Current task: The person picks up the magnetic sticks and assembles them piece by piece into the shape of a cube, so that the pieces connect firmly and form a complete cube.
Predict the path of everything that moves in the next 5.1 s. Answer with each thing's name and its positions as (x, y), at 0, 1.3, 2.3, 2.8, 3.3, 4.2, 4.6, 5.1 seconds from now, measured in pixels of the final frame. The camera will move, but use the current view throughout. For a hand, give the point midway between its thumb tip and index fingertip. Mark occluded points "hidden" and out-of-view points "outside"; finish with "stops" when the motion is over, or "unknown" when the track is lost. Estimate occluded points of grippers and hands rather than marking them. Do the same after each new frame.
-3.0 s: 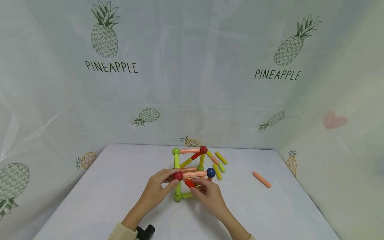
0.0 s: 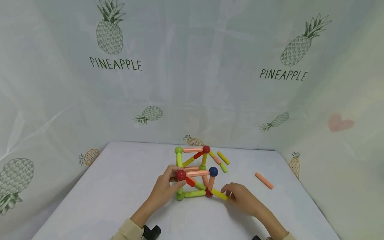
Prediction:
long yellow magnetic stick: (220, 195) (210, 191) (211, 193) (207, 191) (204, 190) (202, 187) stops
right hand: (225, 199) (210, 197) (211, 197) (208, 195) (205, 195) (205, 192) (204, 190) (212, 186)

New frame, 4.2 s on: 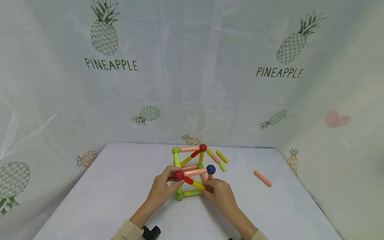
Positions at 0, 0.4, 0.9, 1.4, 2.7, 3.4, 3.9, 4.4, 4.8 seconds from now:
magnetic stick cube frame: (193, 172) (192, 172) (193, 172) (192, 172) (191, 171) (191, 172) (191, 171) (188, 169) (185, 168)
long yellow magnetic stick: (200, 186) (199, 185) (200, 185) (195, 187) (181, 187) hidden hidden hidden hidden
long peach magnetic stick: (263, 178) (263, 178) (263, 178) (263, 178) (263, 178) (263, 178) (262, 177) (259, 180) (243, 173)
left hand: (182, 178) (183, 179) (183, 179) (178, 173) (185, 174) (189, 182) (189, 182) (177, 179) (169, 175)
right hand: (203, 191) (202, 190) (210, 185) (205, 196) (188, 203) (217, 192) (261, 177) (259, 180) (244, 176)

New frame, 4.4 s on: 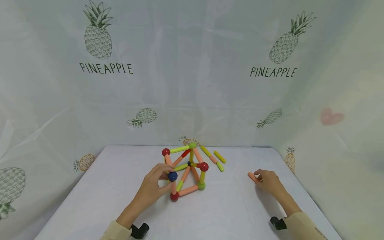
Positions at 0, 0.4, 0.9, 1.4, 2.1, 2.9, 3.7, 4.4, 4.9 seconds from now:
long peach magnetic stick: (256, 179) (239, 173) (196, 165) (182, 171) stops
long yellow magnetic stick: (220, 157) (220, 157) (220, 157) (220, 157) (220, 157) (219, 157) (224, 161) (216, 171) (202, 186)
left hand: (174, 180) (166, 177) (166, 175) (166, 175) (171, 174) (172, 174) (171, 175) (171, 176) (167, 176)
right hand: (256, 179) (240, 175) (197, 169) (181, 174) (183, 173) (225, 157) (229, 165) (218, 178) (203, 192)

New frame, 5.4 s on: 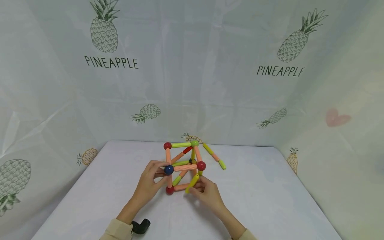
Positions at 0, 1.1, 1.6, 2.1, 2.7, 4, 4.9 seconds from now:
long yellow magnetic stick: (192, 183) (181, 181) stops
short green magnetic stick: (223, 165) (223, 165) (223, 165) (223, 165) (223, 165) (222, 175) (198, 179)
left hand: (169, 174) (168, 174) (167, 174) (175, 187) stops
right hand: (191, 189) (179, 185) (179, 185) (181, 186) (202, 190) (223, 176) (199, 183)

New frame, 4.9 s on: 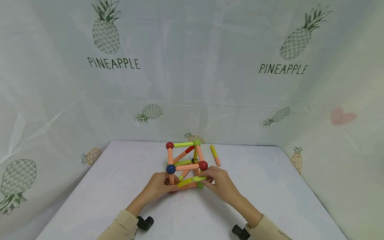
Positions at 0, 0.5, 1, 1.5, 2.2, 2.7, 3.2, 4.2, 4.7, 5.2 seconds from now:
magnetic stick cube frame: (186, 166) (186, 166) (186, 165) (186, 166) (186, 166) (187, 166) (188, 167) (189, 168) (191, 172) (192, 173)
long peach magnetic stick: (187, 167) (187, 167) (187, 167) (187, 167) (187, 167) (189, 167) (191, 167) (192, 170) (192, 175) (192, 175)
left hand: (179, 188) (179, 188) (179, 188) (178, 187) (179, 187) (178, 187) (171, 174) (174, 166) (178, 176) (178, 177)
right hand: (201, 183) (200, 181) (203, 175) (201, 173) (202, 171) (203, 172) (205, 171) (206, 174) (210, 182) (223, 165)

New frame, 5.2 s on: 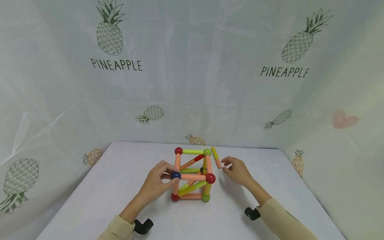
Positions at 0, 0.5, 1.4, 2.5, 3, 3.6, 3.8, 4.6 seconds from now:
short peach magnetic stick: (218, 163) (217, 161) (222, 164) (187, 168) stops
right hand: (224, 167) (217, 164) (224, 164) (190, 169) (186, 170) (189, 167) (206, 153) (221, 163)

